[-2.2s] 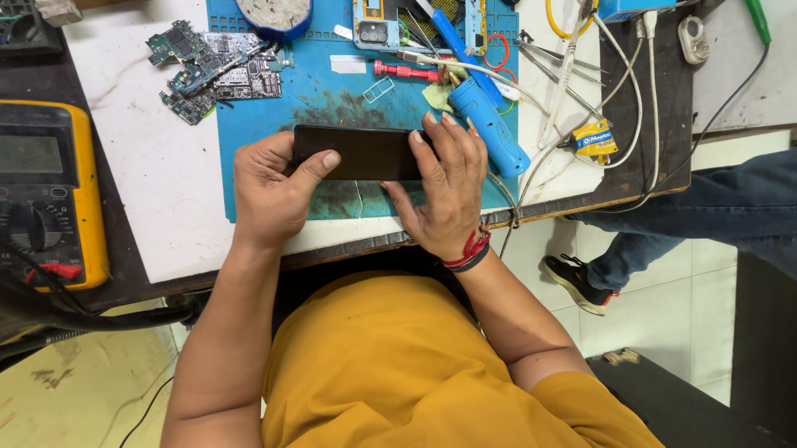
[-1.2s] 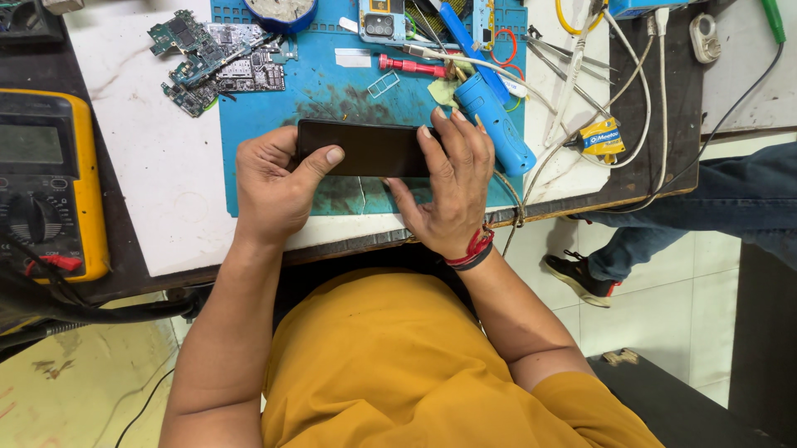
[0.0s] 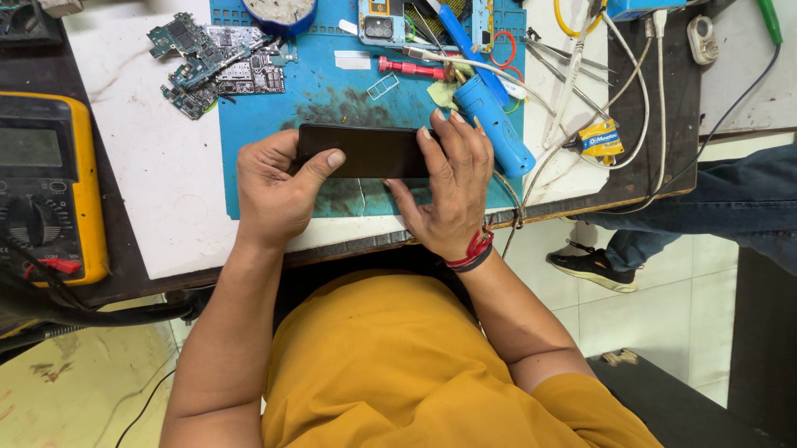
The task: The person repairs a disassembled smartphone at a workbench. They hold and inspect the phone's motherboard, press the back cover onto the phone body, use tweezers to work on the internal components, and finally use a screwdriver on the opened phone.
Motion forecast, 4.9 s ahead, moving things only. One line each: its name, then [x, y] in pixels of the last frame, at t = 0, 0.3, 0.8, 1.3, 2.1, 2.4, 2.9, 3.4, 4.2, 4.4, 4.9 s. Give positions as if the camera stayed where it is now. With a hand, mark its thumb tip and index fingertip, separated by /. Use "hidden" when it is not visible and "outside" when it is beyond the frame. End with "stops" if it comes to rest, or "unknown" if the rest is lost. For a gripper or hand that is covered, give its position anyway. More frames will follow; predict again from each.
opened smartphone with black screen and orange flex cable: [369, 152] [368, 152] [368, 151] [368, 150] [369, 165] [375, 183] [375, 177] [372, 178] [371, 177] [369, 178] [359, 175]
metal tweezers: [565, 80] [565, 80] [565, 80] [565, 80] [565, 80] [565, 80] [565, 80] [556, 73] [519, 87] [461, 118] [423, 137]
left hand: [338, 156]/[338, 145] [339, 154]/[339, 144] [339, 154]/[339, 144] [340, 154]/[338, 144] [319, 187]/[333, 161] [339, 223]/[337, 178] [345, 220]/[333, 173] [337, 212]/[328, 166] [346, 216]/[329, 166] [344, 217]/[328, 169] [344, 194]/[325, 163]
right hand: [392, 178]/[421, 128] [393, 178]/[422, 128] [391, 178]/[422, 128] [392, 178]/[421, 128] [420, 173]/[418, 162] [414, 205]/[411, 194] [460, 183]/[467, 170] [569, 76]/[564, 56] [497, 93]/[527, 63] [420, 122]/[427, 101] [372, 152]/[373, 135]

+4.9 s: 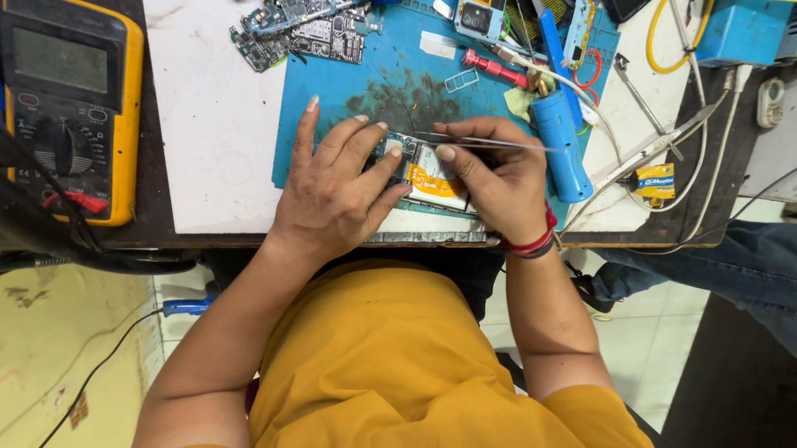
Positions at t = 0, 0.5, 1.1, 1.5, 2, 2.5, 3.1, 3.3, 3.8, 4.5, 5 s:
metal tweezers: [491, 143] [491, 138] [487, 144] [487, 151] [482, 162] [483, 162] [485, 147] [503, 123] [491, 149] stops
right hand: [446, 150]/[450, 133] [441, 144]/[442, 129] [438, 147]/[440, 134] [439, 151]/[440, 142] [433, 156]/[438, 147] [434, 155]/[439, 149] [442, 145]/[447, 134] [450, 132]/[458, 117] [455, 147]/[462, 132] [435, 157]/[437, 144] [436, 156]/[437, 146]

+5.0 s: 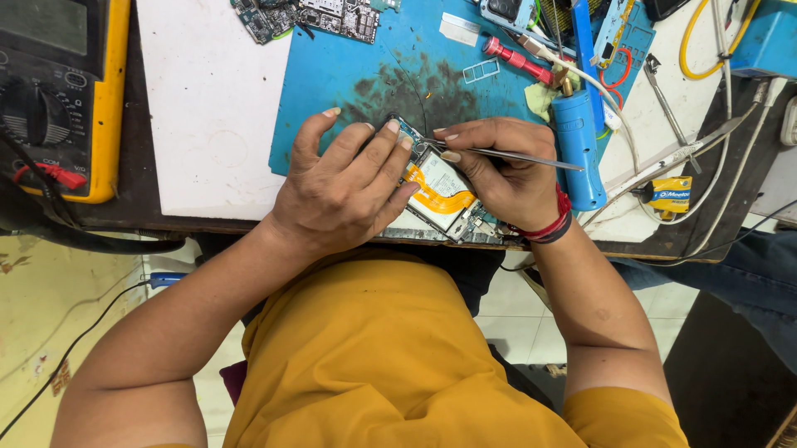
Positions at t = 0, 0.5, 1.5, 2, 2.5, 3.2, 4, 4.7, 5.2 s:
metal tweezers: [504, 154] [502, 158] [501, 161] [500, 162] [500, 166] [498, 168] [498, 174] stops

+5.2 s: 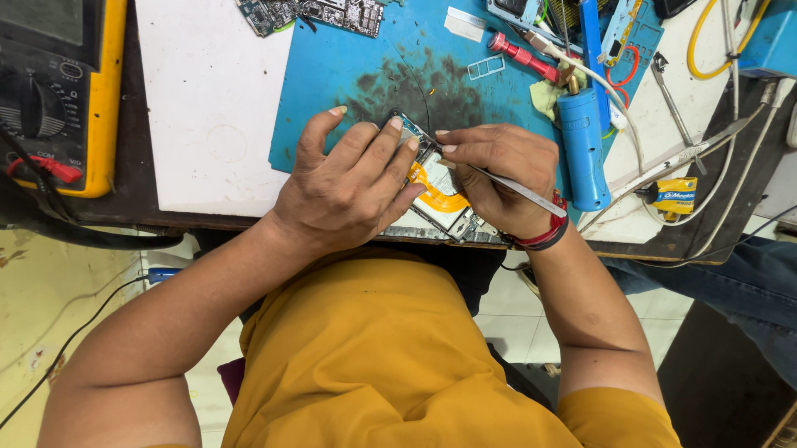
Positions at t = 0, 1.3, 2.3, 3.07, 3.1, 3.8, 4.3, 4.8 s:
metal tweezers: [499, 178] [522, 154] [463, 126] [499, 109] stops
left hand: [419, 182]/[408, 137] [415, 178]/[408, 137] [417, 181]/[411, 139] [400, 211]/[375, 140] [397, 211]/[370, 142] [390, 206]/[366, 168] [404, 214]/[383, 144] [404, 211]/[387, 144]
right hand: [444, 157]/[450, 153] [465, 148]/[471, 136] [431, 144]/[495, 148] [500, 138]/[528, 121] [498, 146]/[528, 129] [434, 221]/[460, 165] [430, 223]/[458, 189] [432, 214]/[459, 184]

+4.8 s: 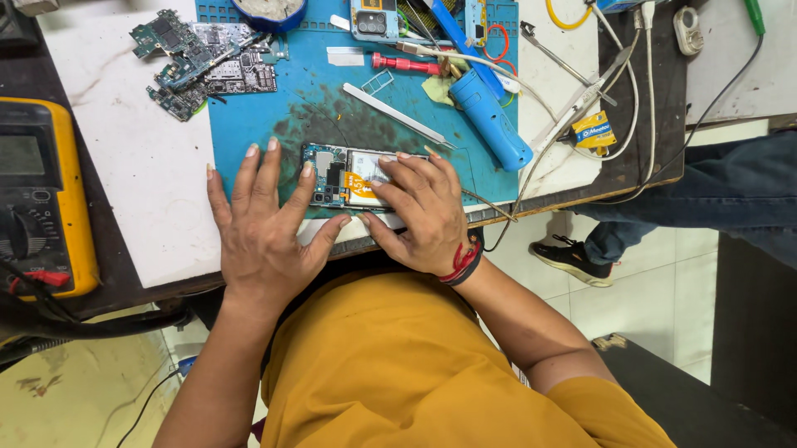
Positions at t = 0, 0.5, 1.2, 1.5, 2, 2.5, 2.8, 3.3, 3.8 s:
opened smartphone with black screen and orange flex cable: [364, 178] [365, 178] [365, 180] [367, 195] [364, 167] [353, 148] [354, 170] stops
left hand: [346, 222]/[310, 171] [343, 222]/[308, 169] [341, 221]/[309, 179] [338, 233]/[307, 192] [313, 184]/[306, 172] [304, 159]/[290, 149] [312, 207]/[297, 173] [325, 219]/[296, 182] [330, 230]/[284, 185]
right hand: [367, 216]/[376, 183] [366, 217]/[379, 179] [366, 214]/[385, 164] [380, 240]/[384, 180] [411, 182]/[415, 158] [409, 154]/[409, 136] [402, 188]/[399, 176] [402, 185]/[409, 173] [399, 105]/[403, 74]

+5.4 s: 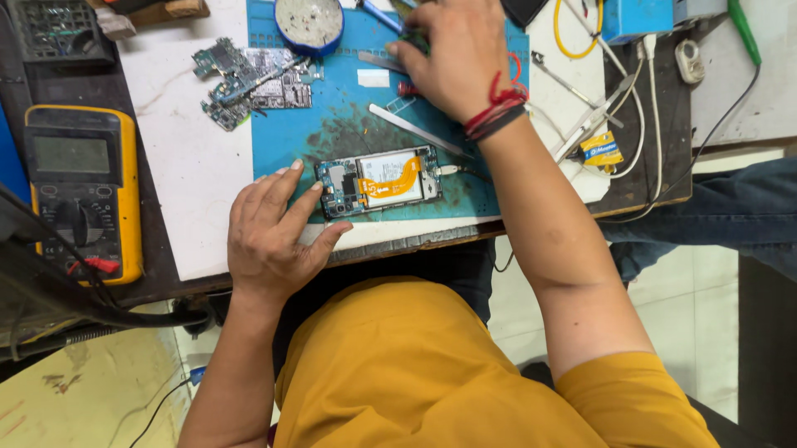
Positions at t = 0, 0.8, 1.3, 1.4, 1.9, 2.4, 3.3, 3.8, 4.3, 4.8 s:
light blue phone back frame: [455, 25] [448, 9] outside outside [402, 46] [405, 100] [360, 100] [366, 114] [354, 110] [370, 97]
left hand: [349, 223]/[315, 189] [347, 222]/[314, 190] [346, 223]/[314, 191] [346, 224]/[314, 191] [344, 223]/[311, 190] [343, 222]/[300, 193] [369, 187]/[369, 166] [358, 190]/[358, 158] [348, 188]/[346, 158] [311, 185]/[290, 146]

